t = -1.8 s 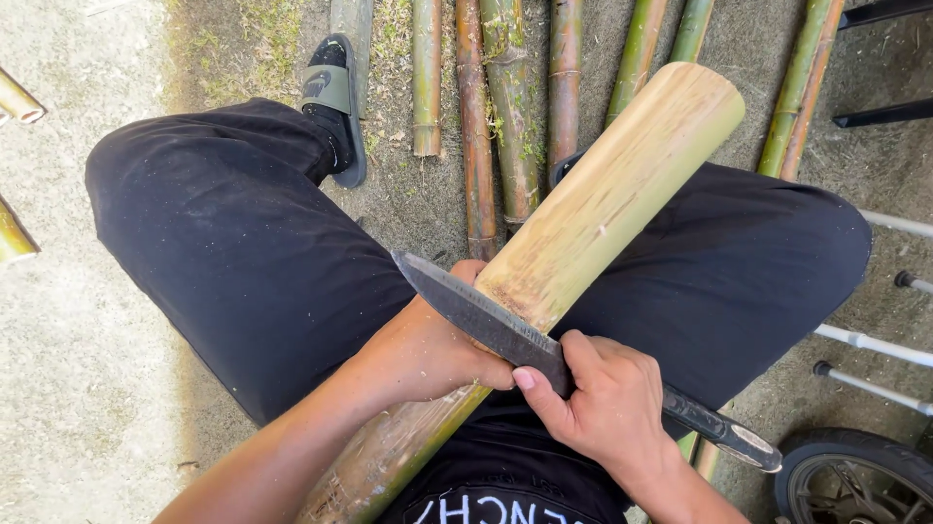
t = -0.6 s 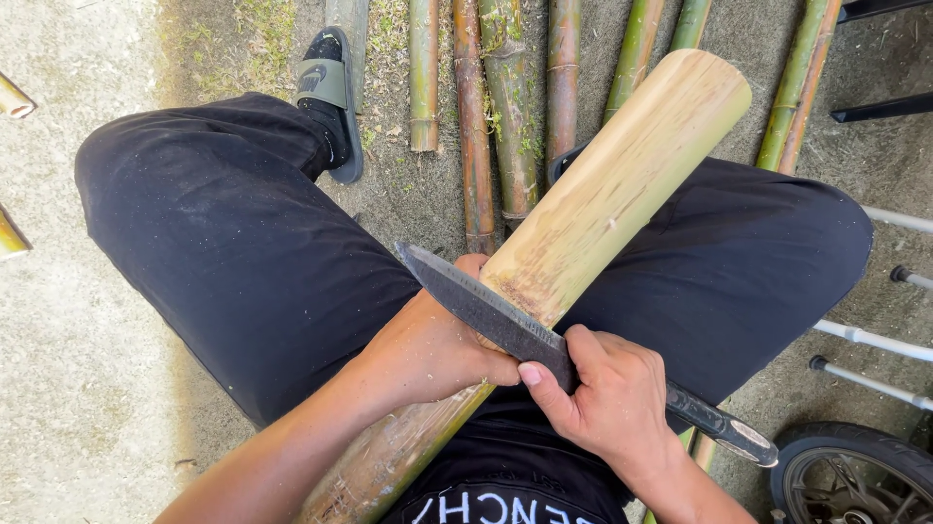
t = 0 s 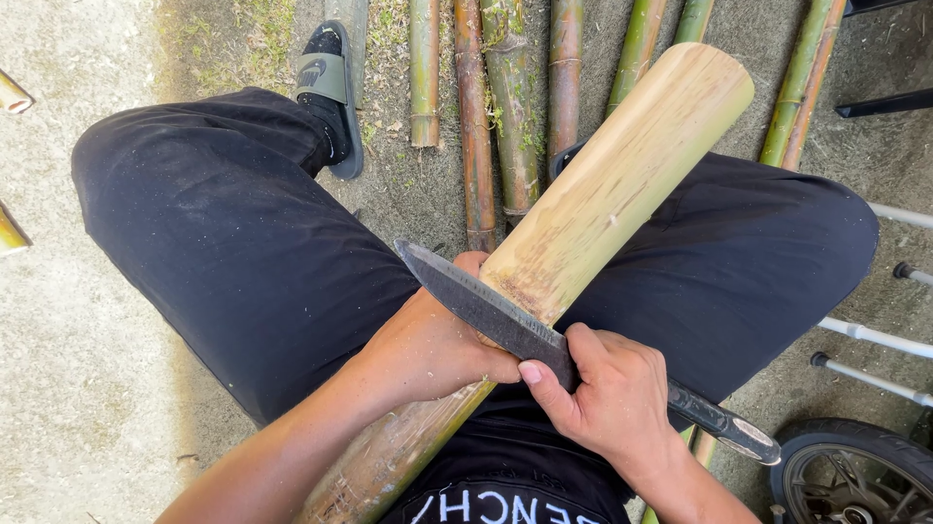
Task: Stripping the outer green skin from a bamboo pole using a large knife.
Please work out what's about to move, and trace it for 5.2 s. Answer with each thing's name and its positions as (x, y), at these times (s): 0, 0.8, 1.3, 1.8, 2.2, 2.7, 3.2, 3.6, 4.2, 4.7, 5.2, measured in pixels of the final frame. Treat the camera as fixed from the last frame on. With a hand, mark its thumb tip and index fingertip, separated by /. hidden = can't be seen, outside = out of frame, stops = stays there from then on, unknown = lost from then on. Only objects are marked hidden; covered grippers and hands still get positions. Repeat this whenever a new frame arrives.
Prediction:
large knife with black handle: (547, 346) (544, 354) (543, 353) (543, 343) (544, 342) (544, 342) (582, 288) (545, 345) (546, 348) (547, 348) (581, 296)
left hand: (528, 372)/(510, 291) (531, 380)/(505, 283) (543, 382)/(511, 290) (539, 374)/(521, 291) (540, 374)/(519, 290) (538, 365)/(507, 299) (523, 382)/(490, 276) (525, 370)/(512, 279) (532, 377)/(502, 287) (541, 373)/(503, 297) (523, 381)/(497, 280)
right hand: (521, 360)/(581, 374) (522, 369)/(582, 378) (520, 366)/(572, 367) (517, 358)/(577, 366) (516, 355)/(574, 361) (515, 356)/(570, 355) (560, 306)/(600, 325) (522, 362)/(581, 373) (522, 362)/(584, 373) (521, 362)/(577, 364) (558, 320)/(607, 338)

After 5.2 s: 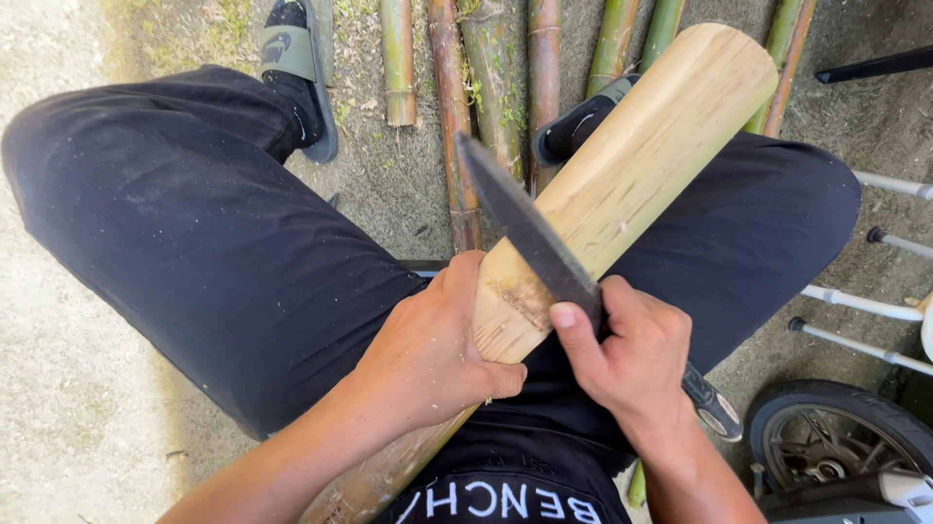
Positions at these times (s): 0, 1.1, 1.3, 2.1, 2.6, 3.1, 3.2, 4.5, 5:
thick pale scraped bamboo pole: (520, 290) (522, 265) (520, 269) (522, 273) (530, 269) (527, 280) (528, 281) (515, 273) (535, 284)
large knife with black handle: (571, 285) (553, 334) (541, 342) (543, 347) (558, 340) (543, 350) stops
left hand: (513, 375)/(484, 271) (511, 370)/(492, 257) (528, 371)/(501, 260) (518, 371)/(501, 261) (514, 372)/(515, 282) (519, 379)/(502, 268) (517, 381)/(503, 269) (506, 366)/(496, 268) (517, 382)/(515, 280)
right hand: (548, 310)/(598, 327) (542, 348)/(593, 357) (518, 359)/(581, 368) (521, 367)/(582, 371) (548, 350)/(603, 360) (518, 364)/(583, 371) (517, 366)/(581, 372) (518, 365)/(584, 371) (520, 360)/(579, 361)

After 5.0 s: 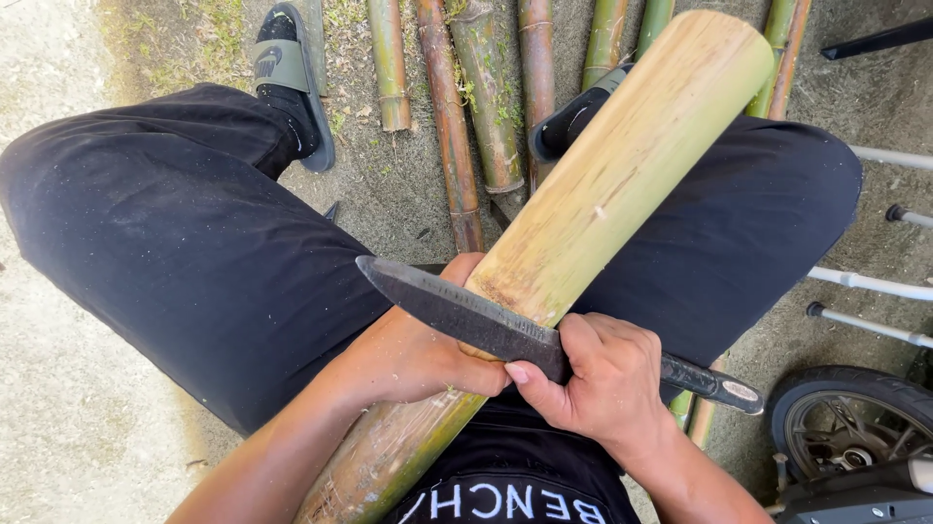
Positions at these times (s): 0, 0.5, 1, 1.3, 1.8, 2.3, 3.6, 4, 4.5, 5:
thick pale scraped bamboo pole: (522, 281) (497, 251) (496, 270) (497, 270) (507, 280) (516, 287) (518, 283) (500, 272) (504, 275) (514, 284)
large knife with black handle: (534, 344) (561, 334) (531, 343) (532, 343) (532, 347) (530, 350) (528, 334) (532, 337) (529, 343) (529, 348)
left hand: (506, 381)/(504, 278) (486, 354)/(470, 254) (495, 369)/(477, 284) (495, 367)/(476, 266) (504, 378)/(475, 271) (503, 386)/(479, 272) (514, 377)/(494, 277) (496, 366)/(480, 264) (508, 374)/(471, 258) (506, 385)/(481, 273)
right hand: (510, 359)/(571, 357) (557, 347)/(599, 354) (504, 360)/(568, 365) (505, 360)/(568, 365) (507, 361)/(570, 363) (504, 368)/(561, 358) (499, 356)/(544, 335) (509, 351)/(574, 357) (504, 359)/(570, 366) (502, 365)/(562, 360)

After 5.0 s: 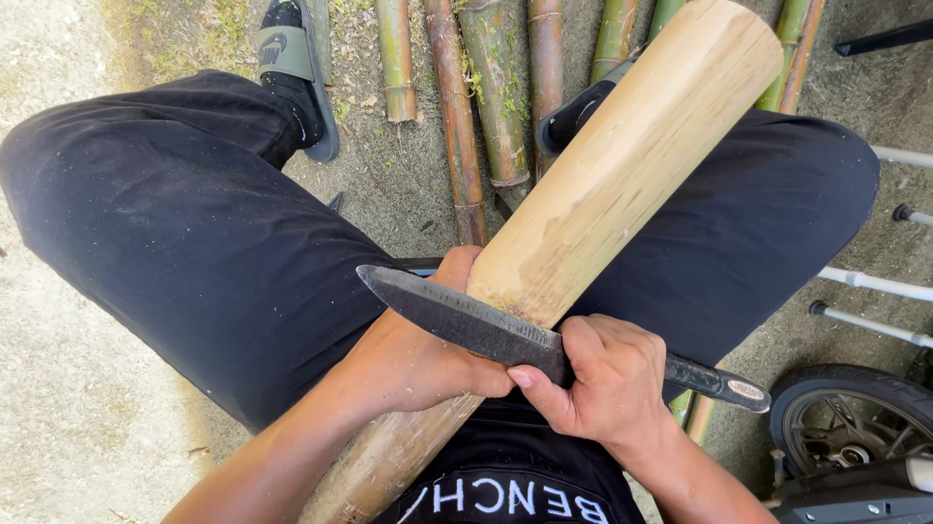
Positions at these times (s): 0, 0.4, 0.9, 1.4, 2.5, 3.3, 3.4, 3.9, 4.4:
left hand: (513, 384)/(489, 270) (518, 376)/(499, 269) (515, 381)/(490, 266) (504, 368)/(482, 265) (523, 377)/(491, 265) (522, 371)/(487, 251) (521, 369)/(488, 249) (532, 381)/(491, 261) (541, 377)/(505, 268)

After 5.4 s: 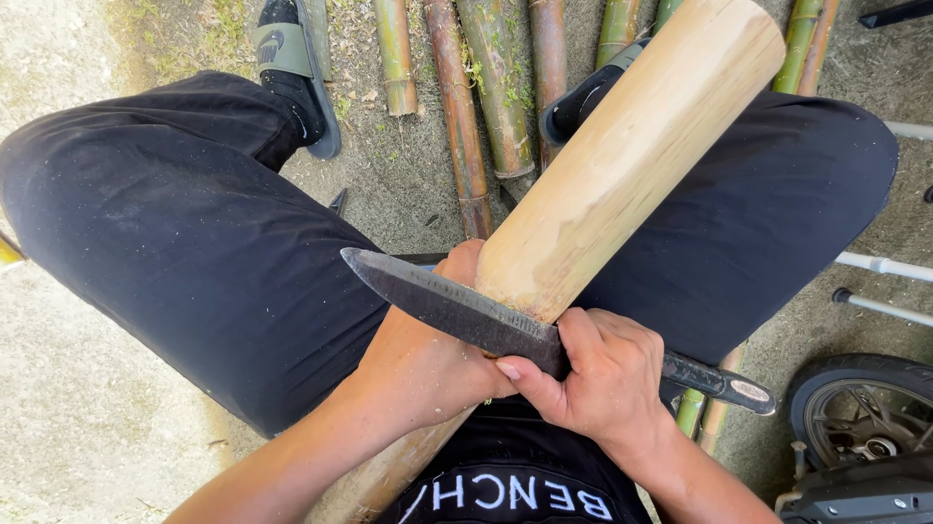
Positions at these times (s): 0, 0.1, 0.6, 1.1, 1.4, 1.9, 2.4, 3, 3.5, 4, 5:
large knife with black handle: (531, 341) (533, 341) (563, 288) (538, 344) (535, 341) (532, 345) (552, 339) (538, 346) (554, 327) (538, 342) (537, 339)
left hand: (542, 369)/(508, 262) (545, 371)/(511, 264) (515, 373)/(482, 250) (523, 377)/(488, 253) (528, 373)/(488, 251) (535, 379)/(501, 268) (515, 378)/(505, 270) (533, 379)/(490, 257) (521, 371)/(511, 274) (530, 373)/(494, 248) (534, 363)/(481, 270)
right hand: (499, 360)/(549, 328) (497, 359)/(548, 326) (544, 310)/(594, 325) (508, 365)/(577, 365) (507, 364)/(576, 365) (501, 360)/(550, 334) (526, 365)/(588, 359) (509, 365)/(576, 367) (524, 345)/(583, 348) (511, 361)/(575, 363) (506, 360)/(568, 355)

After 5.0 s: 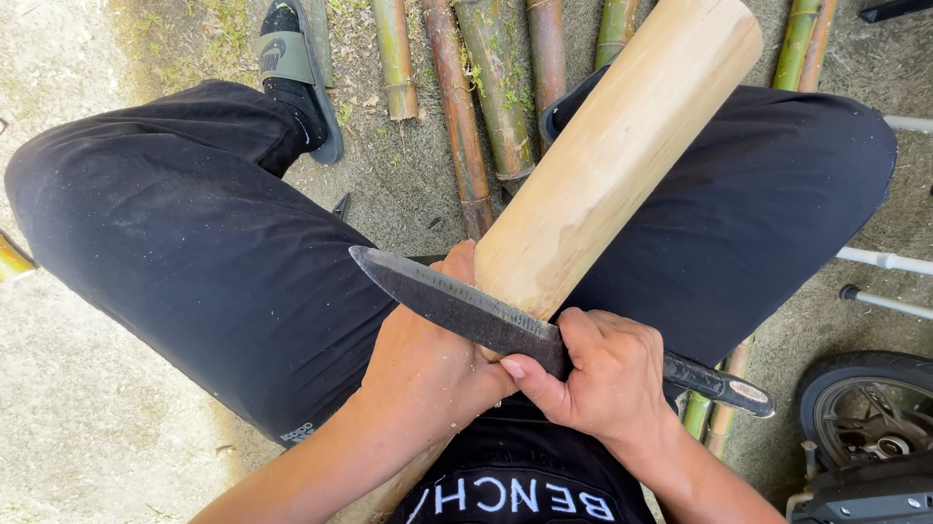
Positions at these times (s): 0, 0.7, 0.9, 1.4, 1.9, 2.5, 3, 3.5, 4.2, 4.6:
thick pale scraped bamboo pole: (523, 277) (523, 273) (532, 287) (512, 273) (522, 273) (523, 257) (521, 280) (525, 280) stops
large knife with black handle: (534, 338) (531, 335) (600, 267) (538, 342) (536, 339) (572, 326) (537, 345) stops
left hand: (531, 361)/(477, 270) (533, 358)/(489, 269) (520, 380)/(489, 263) (531, 369)/(483, 255) (537, 359)/(487, 263) (510, 365)/(471, 250) (539, 365)/(497, 261) (535, 362)/(481, 278) (532, 349)/(483, 275) (534, 358)/(488, 276)
right hand: (503, 358)/(566, 353) (501, 349)/(563, 339) (572, 285)/(622, 306) (511, 361)/(578, 362) (508, 356)/(576, 359) (556, 338)/(609, 345) (509, 363)/(572, 364) (508, 361)/(569, 362) (502, 352)/(556, 344) (504, 357)/(550, 328)

